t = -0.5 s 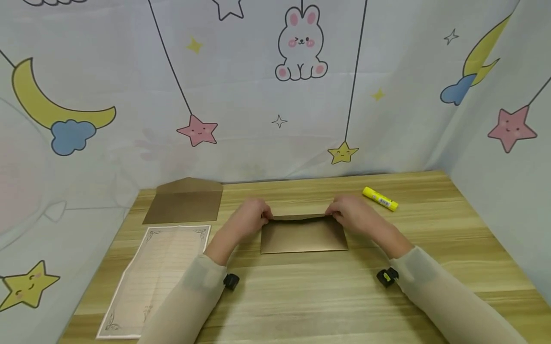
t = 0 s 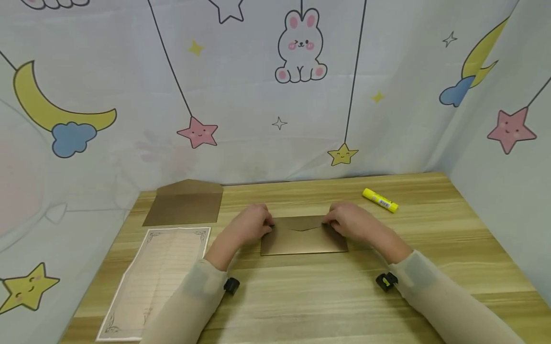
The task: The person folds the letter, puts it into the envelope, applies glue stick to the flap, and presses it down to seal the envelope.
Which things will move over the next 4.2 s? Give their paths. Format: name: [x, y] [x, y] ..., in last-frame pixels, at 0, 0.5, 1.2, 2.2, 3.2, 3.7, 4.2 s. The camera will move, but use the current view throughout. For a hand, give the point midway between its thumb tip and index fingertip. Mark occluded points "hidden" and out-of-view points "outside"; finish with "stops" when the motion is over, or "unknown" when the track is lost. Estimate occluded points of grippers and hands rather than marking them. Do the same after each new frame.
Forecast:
left hand: [268, 226] [269, 227] [268, 227] [298, 228] [273, 234] [269, 245] [268, 236]
right hand: [321, 222] [291, 228] [300, 227] [323, 223] [321, 225] [325, 242] [328, 235]

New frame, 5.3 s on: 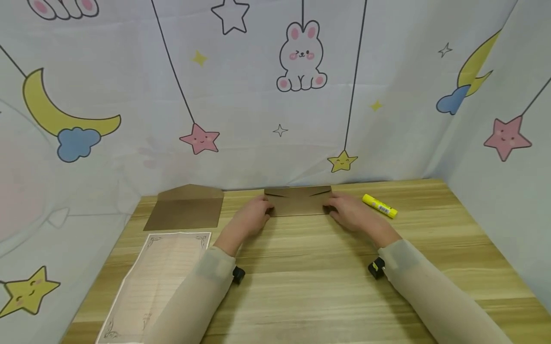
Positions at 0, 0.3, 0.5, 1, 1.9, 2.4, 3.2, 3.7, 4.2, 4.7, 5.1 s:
cream lined letter paper: [158, 285] [158, 285] [158, 285] [158, 285] [166, 284] [165, 278] [233, 239] [276, 225] [298, 223] [301, 222] [303, 217]
left hand: [267, 211] [264, 210] [255, 209] [198, 221] [152, 258] [144, 248] [208, 212] [248, 201] [269, 200] [267, 199] [265, 194]
right hand: [321, 208] [322, 211] [324, 212] [324, 220] [327, 231] [328, 229] [324, 220] [318, 209] [319, 206] [322, 204] [326, 201]

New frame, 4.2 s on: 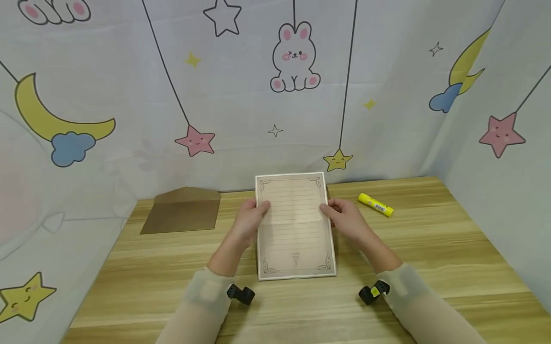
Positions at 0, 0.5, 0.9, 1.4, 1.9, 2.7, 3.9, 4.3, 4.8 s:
cream lined letter paper: [294, 224] [297, 223] [299, 218] [298, 217] [296, 220] [297, 222] [303, 258] [299, 236] [294, 216]
left hand: [265, 201] [264, 200] [261, 196] [274, 212] [271, 211] [265, 213] [288, 235] [278, 224] [270, 214]
right hand: [315, 206] [318, 204] [322, 201] [321, 200] [316, 196] [319, 203] [307, 216] [312, 206] [309, 215]

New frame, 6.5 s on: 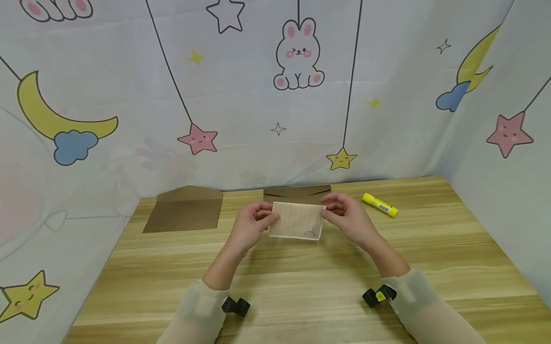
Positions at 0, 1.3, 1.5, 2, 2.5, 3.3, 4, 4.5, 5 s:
cream lined letter paper: [297, 221] [306, 224] [310, 219] [305, 225] [301, 229] [290, 211] [303, 204] [309, 202] [315, 207]
left hand: [274, 212] [294, 220] [292, 221] [294, 222] [290, 217] [264, 201] [282, 217] [270, 208] [218, 198]
right hand: [315, 207] [304, 213] [310, 208] [302, 215] [301, 217] [318, 199] [310, 206] [317, 200] [321, 200]

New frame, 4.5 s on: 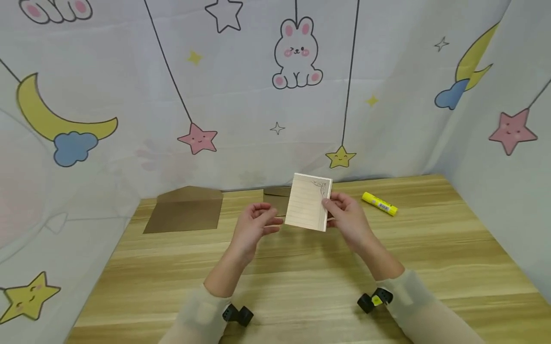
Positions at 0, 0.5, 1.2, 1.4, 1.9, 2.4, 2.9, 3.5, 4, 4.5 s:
brown paper envelope: [185, 212] [185, 212] [187, 211] [189, 212] [215, 230] [233, 247] [232, 247] [231, 238] [242, 227] [269, 225]
cream lined letter paper: [308, 202] [315, 206] [320, 214] [320, 216] [317, 217] [316, 218] [315, 218] [315, 218] [308, 216] [306, 204]
left hand: [269, 208] [218, 197] [171, 214] [172, 218] [196, 229] [211, 237] [203, 240] [202, 225] [211, 210] [242, 204]
right hand: [317, 199] [321, 199] [326, 206] [326, 207] [324, 208] [323, 209] [322, 210] [322, 210] [317, 209] [315, 202]

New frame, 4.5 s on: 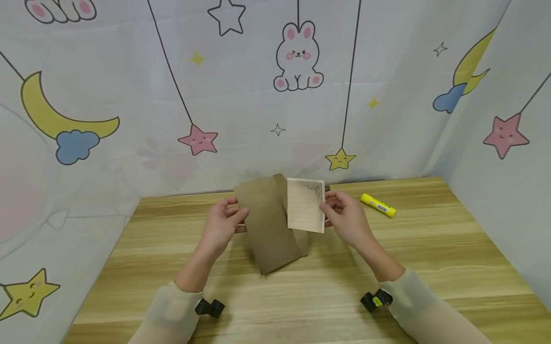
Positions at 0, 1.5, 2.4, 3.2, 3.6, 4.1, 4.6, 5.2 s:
brown paper envelope: [269, 225] [289, 223] [296, 218] [293, 219] [278, 202] [281, 202] [289, 214] [295, 238]
cream lined letter paper: [306, 204] [308, 219] hidden hidden hidden hidden hidden hidden
left hand: [242, 204] [263, 201] [271, 209] [268, 211] [256, 207] [264, 212] [246, 210] [250, 236]
right hand: [314, 203] [306, 214] [304, 214] [304, 210] [321, 199] [307, 214] [317, 217] [326, 229]

